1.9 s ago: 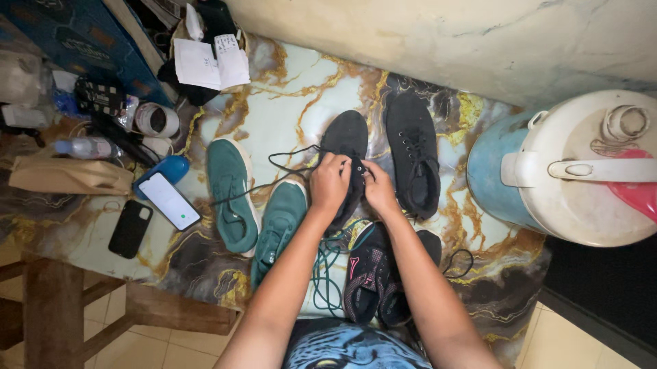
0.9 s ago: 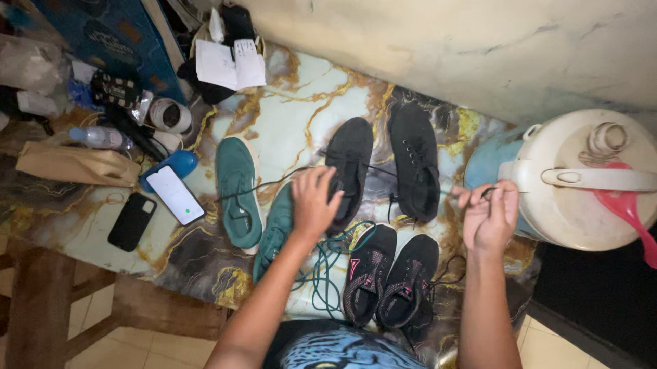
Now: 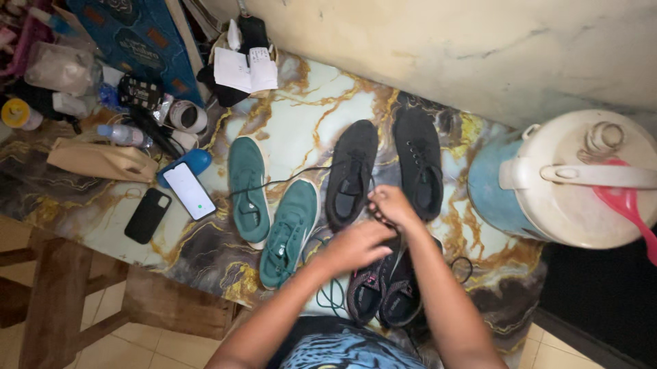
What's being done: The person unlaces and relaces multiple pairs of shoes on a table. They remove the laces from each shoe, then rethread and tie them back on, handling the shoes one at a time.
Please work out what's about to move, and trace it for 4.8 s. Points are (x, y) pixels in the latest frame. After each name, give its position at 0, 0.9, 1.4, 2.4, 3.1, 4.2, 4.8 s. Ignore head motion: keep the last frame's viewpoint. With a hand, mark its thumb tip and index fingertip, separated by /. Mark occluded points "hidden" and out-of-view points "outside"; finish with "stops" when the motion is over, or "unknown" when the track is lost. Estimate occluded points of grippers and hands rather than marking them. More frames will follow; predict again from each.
black shoelace: (360, 178) (341, 168) (318, 187) (358, 184) (377, 177) (383, 190) (374, 214)
left hand: (385, 250)/(387, 236) (310, 183)/(320, 172) (291, 186)/(297, 175) (351, 181)/(352, 175) (373, 174)/(372, 170) (390, 216)/(392, 209) (367, 264)/(375, 264)
right hand: (372, 196)/(372, 200) (328, 223)/(325, 207) (377, 228)/(372, 222) (364, 191)/(377, 183) (376, 186)/(376, 178) (413, 222)/(409, 224) (377, 231)/(367, 228)

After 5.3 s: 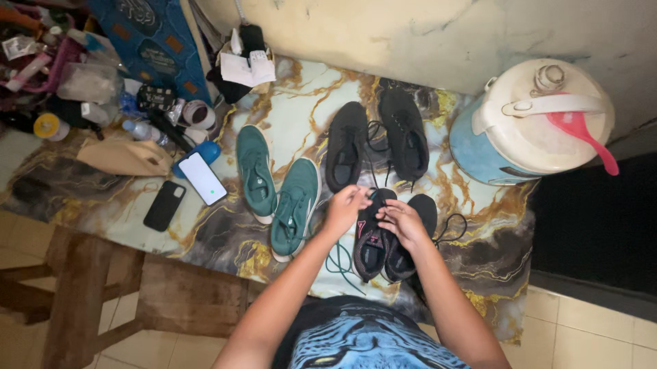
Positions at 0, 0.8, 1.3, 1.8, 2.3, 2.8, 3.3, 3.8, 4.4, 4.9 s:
black shoelace: (371, 170) (363, 147) (375, 148) (372, 152) (367, 154) (360, 147) (343, 141) (336, 142) (337, 140) (327, 144)
left hand: (362, 191)/(367, 193) (353, 187)/(358, 180) (365, 176)/(370, 164) (357, 197)/(365, 196) (370, 186)/(370, 185) (354, 161)/(357, 155) (338, 146)/(335, 144) (327, 148)/(330, 147) (331, 142)/(330, 142) (229, 156)/(225, 153)
right hand: (388, 208)/(385, 201) (378, 131)/(374, 129) (456, 156)/(455, 150) (405, 161)/(405, 152) (395, 159)/(393, 149) (359, 161)/(354, 150) (346, 140)/(344, 137) (341, 141)/(340, 139) (343, 139)/(347, 133) (388, 165)/(388, 155)

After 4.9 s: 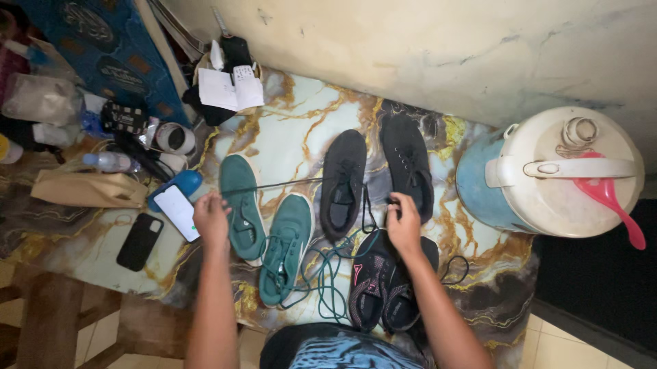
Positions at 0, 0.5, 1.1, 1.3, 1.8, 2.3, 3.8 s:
black shoelace: (326, 180) (339, 175) (343, 177) (350, 185) (346, 202) (344, 203) (333, 186)
left hand: (218, 192)/(214, 187) (325, 182)/(324, 174) (260, 196)/(264, 198) (248, 197)/(256, 204) (216, 224)/(228, 231) (263, 223)/(273, 226) (322, 186)/(321, 183)
right hand: (392, 206)/(393, 195) (361, 189)/(365, 174) (423, 216)/(417, 214) (470, 227)/(463, 227) (479, 270)/(482, 251) (414, 255)/(411, 252) (331, 186)/(333, 185)

